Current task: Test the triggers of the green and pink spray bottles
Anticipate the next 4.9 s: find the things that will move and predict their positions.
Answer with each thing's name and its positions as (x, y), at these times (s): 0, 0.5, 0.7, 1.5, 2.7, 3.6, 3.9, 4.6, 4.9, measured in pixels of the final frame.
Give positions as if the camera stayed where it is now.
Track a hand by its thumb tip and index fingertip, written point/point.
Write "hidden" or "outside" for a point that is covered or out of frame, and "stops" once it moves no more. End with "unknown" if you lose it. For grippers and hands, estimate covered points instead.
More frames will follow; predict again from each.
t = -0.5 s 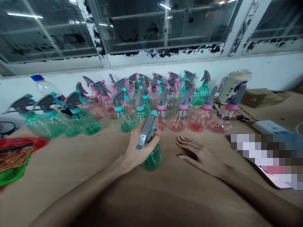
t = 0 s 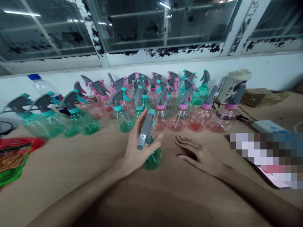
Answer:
green spray bottle: (150, 142) (150, 142) (150, 142) (150, 141) (149, 141) (98, 146) (92, 128) (98, 114) (98, 114)
left hand: (160, 136)/(147, 108) (160, 137)/(154, 117) (156, 137)/(157, 125) (157, 136)/(152, 117) (165, 138)/(158, 120) (99, 148)/(95, 142) (91, 129)/(88, 124) (91, 117)/(87, 110) (117, 115)/(111, 107)

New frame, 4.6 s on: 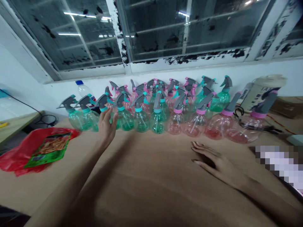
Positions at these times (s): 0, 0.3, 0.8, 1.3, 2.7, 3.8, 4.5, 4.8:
green spray bottle: (140, 114) (140, 114) (135, 129) (154, 162) (161, 145) stops
left hand: (117, 115)/(115, 108) (138, 114)/(133, 107) (138, 131)/(132, 126) (168, 162)/(160, 135) (171, 139)/(169, 139) (169, 142)/(171, 140) (167, 140)/(166, 139) (168, 141)/(166, 146)

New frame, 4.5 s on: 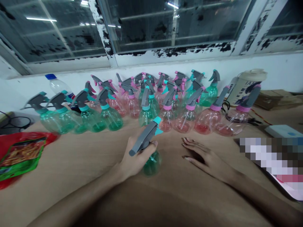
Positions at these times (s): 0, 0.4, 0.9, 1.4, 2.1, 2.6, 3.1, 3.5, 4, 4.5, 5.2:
green spray bottle: (149, 148) (149, 148) (149, 148) (149, 147) (150, 146) (150, 147) (151, 147) (153, 147) (151, 147) (137, 136) (123, 125)
left hand: (155, 141)/(155, 140) (156, 142)/(155, 147) (160, 141)/(159, 139) (157, 141)/(157, 139) (158, 140)/(160, 137) unknown

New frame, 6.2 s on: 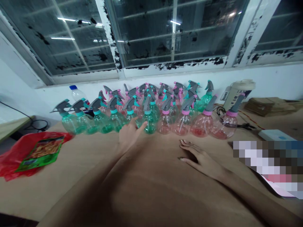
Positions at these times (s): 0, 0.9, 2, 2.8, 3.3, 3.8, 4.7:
green spray bottle: (148, 116) (152, 161) (159, 155) (159, 151) (155, 141) stops
left hand: (145, 123)/(138, 119) (156, 176)/(142, 164) (164, 151)/(170, 136) (165, 146)/(166, 139) (160, 138)/(159, 130) (161, 135)/(159, 135) (160, 136)/(158, 130)
right hand: (183, 160)/(180, 146) (183, 159)/(180, 144) (184, 159)/(181, 142) (184, 158)/(182, 142) (186, 156)/(189, 141) (187, 155)/(189, 143) unknown

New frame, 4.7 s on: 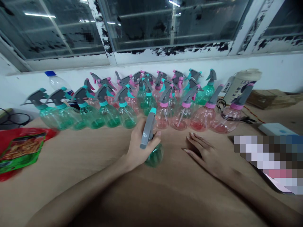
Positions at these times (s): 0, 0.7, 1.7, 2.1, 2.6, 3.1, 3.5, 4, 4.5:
green spray bottle: (151, 139) (150, 140) (151, 137) (149, 137) (149, 136) (146, 130) (145, 132) stops
left hand: (158, 133)/(155, 126) (159, 133)/(156, 129) (158, 131)/(155, 123) (157, 130)/(154, 126) (158, 128)/(154, 127) (153, 123)/(150, 115) (153, 123)/(150, 121) (153, 124)/(152, 114) (149, 126)/(149, 114)

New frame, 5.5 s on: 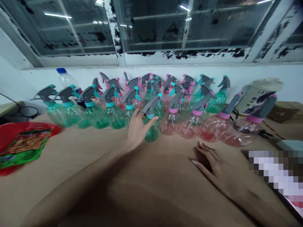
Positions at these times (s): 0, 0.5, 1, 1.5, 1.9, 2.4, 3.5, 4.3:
green spray bottle: (151, 120) (152, 115) stops
pink spray bottle: (171, 115) (171, 115) (171, 115) (173, 113) (170, 123) (167, 159) (168, 159) (170, 164)
left hand: (158, 118)/(150, 113) (158, 111)/(149, 105) (151, 127)/(141, 111) (190, 122)/(182, 109) (185, 128)/(182, 116) (180, 188)/(187, 162) (184, 156)/(187, 149) (190, 157)/(189, 158)

